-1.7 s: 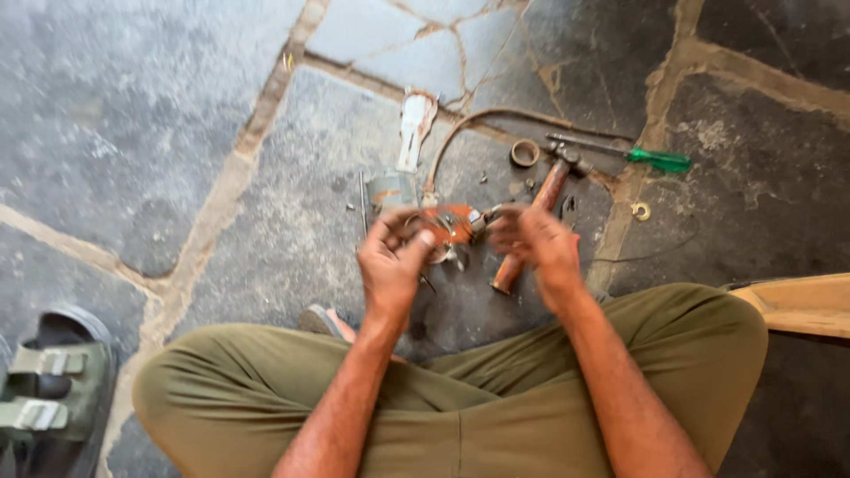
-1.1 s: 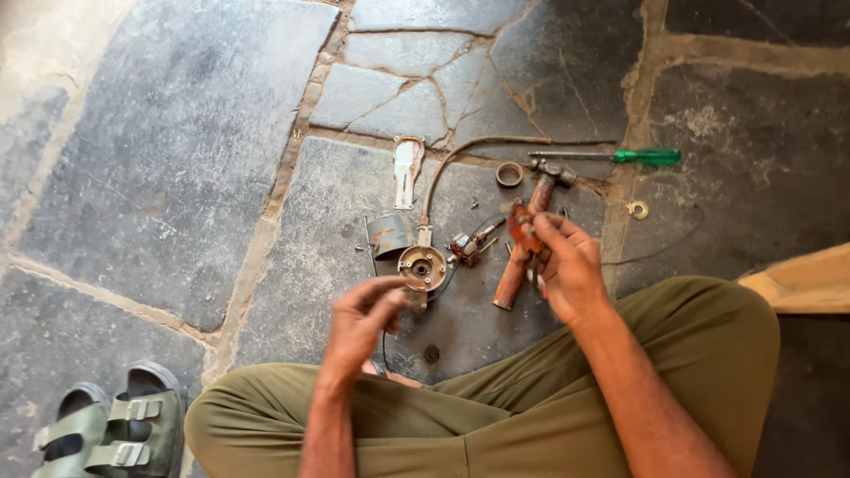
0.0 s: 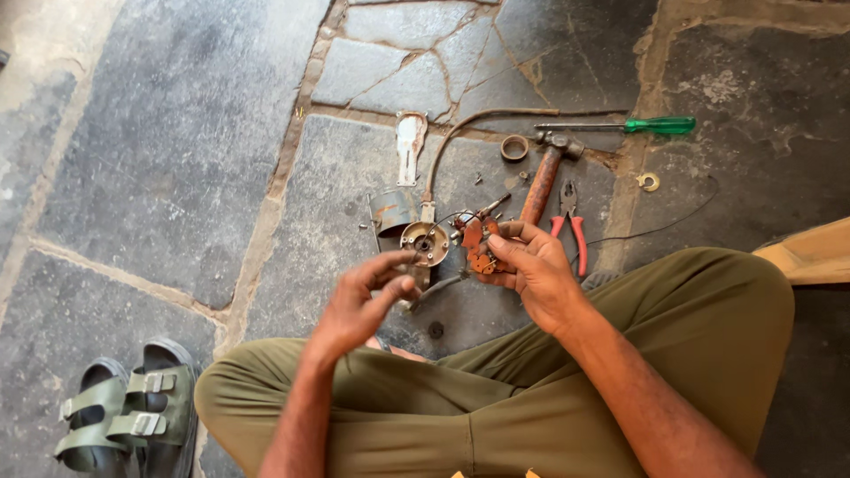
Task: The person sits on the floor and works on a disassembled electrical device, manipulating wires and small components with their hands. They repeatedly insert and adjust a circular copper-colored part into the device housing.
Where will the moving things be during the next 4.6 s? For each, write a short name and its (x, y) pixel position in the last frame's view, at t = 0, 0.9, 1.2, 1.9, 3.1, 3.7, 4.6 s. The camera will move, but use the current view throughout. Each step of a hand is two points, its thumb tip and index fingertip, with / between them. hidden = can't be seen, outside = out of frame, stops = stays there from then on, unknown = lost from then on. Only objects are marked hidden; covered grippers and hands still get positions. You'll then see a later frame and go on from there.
orange circular brush plate with attached wires: (483, 248) (183, 243) (180, 222) (207, 248) (180, 255) (181, 262) (182, 272)
left hand: (410, 283)/(416, 256) (145, 255)/(146, 245) (165, 233)/(165, 226) (189, 251)/(187, 243) (155, 252)/(149, 245) (155, 257)/(153, 254) (158, 259)/(161, 252)
right hand: (498, 239)/(493, 234) (208, 233)/(218, 225) (216, 204)/(220, 191) (201, 234)/(199, 221) (168, 262)/(170, 249) (171, 269)/(174, 257) (166, 271)/(170, 261)

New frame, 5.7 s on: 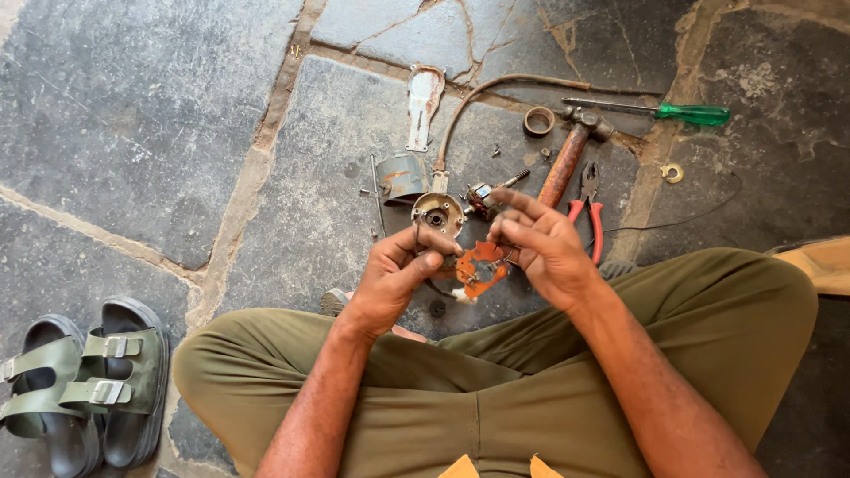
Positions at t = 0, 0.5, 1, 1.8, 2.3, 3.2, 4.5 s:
orange circular brush plate with attached wires: (481, 268) (489, 271) (475, 239) (465, 248) (451, 252) (462, 239) hidden
left hand: (438, 255)/(448, 251) (456, 240)/(463, 236) (446, 219)/(455, 217) (442, 221)/(452, 216) (436, 214)/(442, 217) (439, 216)/(445, 212) (474, 232)/(475, 223)
right hand: (507, 226)/(493, 197) (647, 150)/(619, 142) (660, 127)/(645, 108) (493, 210)/(487, 198) (470, 224)/(468, 212) (471, 227)/(471, 212) (487, 235)/(489, 217)

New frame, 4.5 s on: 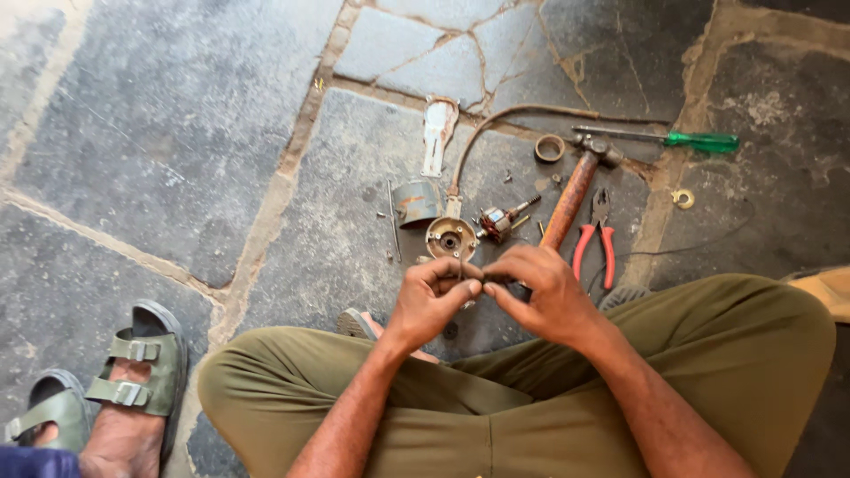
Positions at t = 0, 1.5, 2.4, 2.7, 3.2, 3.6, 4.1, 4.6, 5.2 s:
orange circular brush plate with attached wires: hidden hidden hidden hidden (444, 462) (471, 355) (451, 340) (452, 361) (454, 384)
left hand: (476, 285)/(478, 276) (473, 351)/(477, 342) (278, 447)/(270, 433) (263, 463)/(233, 443) (407, 467)/(431, 423) (435, 353)/(457, 324) (431, 342)/(448, 314) (429, 365)/(444, 338) (437, 373)/(439, 343)
right hand: (488, 292)/(490, 274) (495, 349)/(504, 334) (377, 430)/(385, 426) (387, 414)/(400, 405) (479, 427)/(456, 411) (488, 361)/(492, 327) (476, 335)/(476, 314) (477, 364)/(483, 330) (476, 379)/(471, 360)

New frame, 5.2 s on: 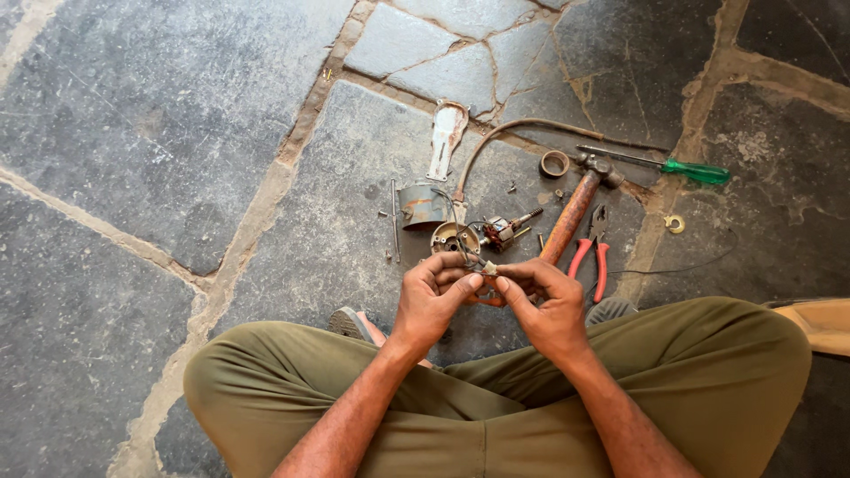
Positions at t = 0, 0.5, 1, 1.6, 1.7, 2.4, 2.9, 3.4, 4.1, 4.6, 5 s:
orange circular brush plate with attached wires: (486, 287) (488, 299) (481, 303) (465, 342) (453, 350) (436, 325) (431, 318) (437, 325) (439, 317) (439, 307) (456, 307)
left hand: (475, 278)/(475, 262) (473, 285)/(475, 259) (471, 274)/(469, 269) (454, 305)/(463, 306) (451, 311)/(458, 315) (457, 277)/(436, 275) (444, 264)/(442, 249) (452, 271)/(450, 260) (455, 264)/(453, 256) (455, 253)/(453, 246) (470, 250)/(468, 245)
right hand: (503, 281)/(499, 270) (508, 291)/(507, 282) (503, 293)/(503, 285) (514, 287)/(514, 263) (502, 304)/(505, 266) (486, 313)/(492, 289) (503, 289)/(494, 274) (484, 311)/(486, 301) (489, 301)/(493, 297) (491, 298)/(501, 279) (504, 291)/(510, 286)

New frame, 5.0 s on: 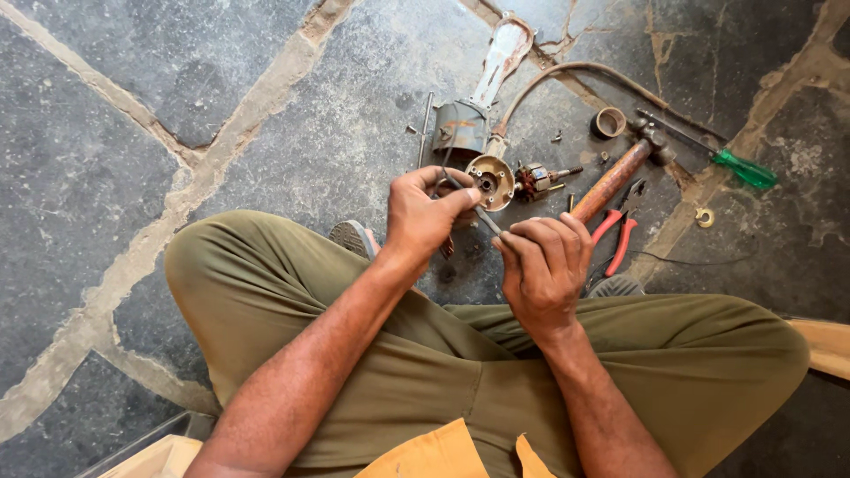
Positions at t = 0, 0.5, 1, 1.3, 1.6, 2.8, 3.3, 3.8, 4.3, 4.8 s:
orange circular brush plate with attached wires: (446, 244) (445, 232) (454, 269) (440, 379) (479, 444) hidden (633, 111) (606, 80) (586, 95) (603, 115)
left hand: (474, 190)/(473, 184) (471, 181)/(468, 173) (484, 219)/(486, 207) (480, 330)/(480, 312) (534, 430)/(526, 385) (707, 171)/(700, 148) (630, 25)/(629, 32) (619, 24)/(592, 25) (564, 28)/(566, 17) (591, 35)/(595, 15)
right hand: (499, 239)/(508, 236) (490, 228)/(503, 217) (540, 284)/(540, 280) (508, 396)/(515, 392) outside (626, 142)/(605, 143) (751, 70)/(726, 48) (719, 63)/(708, 47) (659, 122)/(650, 104) (659, 140)/(636, 132)

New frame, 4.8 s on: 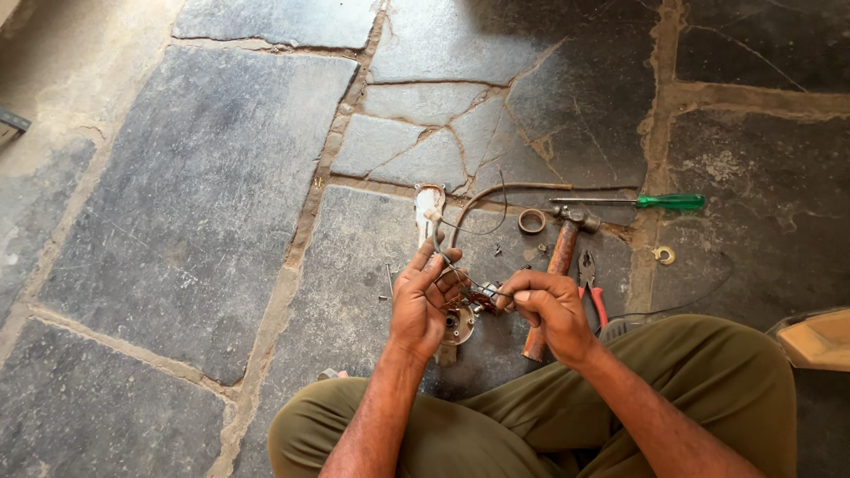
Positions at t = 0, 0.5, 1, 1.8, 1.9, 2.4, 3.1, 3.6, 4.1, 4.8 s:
orange circular brush plate with attached wires: (475, 297) (475, 295) (475, 295) (478, 297) (478, 296) (476, 295) (490, 288) hidden hidden hidden
left hand: (436, 257)/(440, 234) (434, 257)/(433, 230) (431, 256)/(431, 230) (432, 250)/(437, 237) (429, 250)/(435, 240) (439, 255)/(448, 248) (482, 254)/(481, 251) (493, 238)/(491, 236) (497, 249)/(496, 251) (500, 277)/(496, 279)
right hand: (526, 297)/(505, 299) (529, 290)/(509, 285) (527, 290)/(508, 285) (509, 287)/(498, 286) (498, 291)/(491, 281) (490, 291)/(483, 272) (503, 277)/(502, 265) (499, 262)/(501, 241) (501, 273)/(508, 257) (517, 299)/(526, 290)

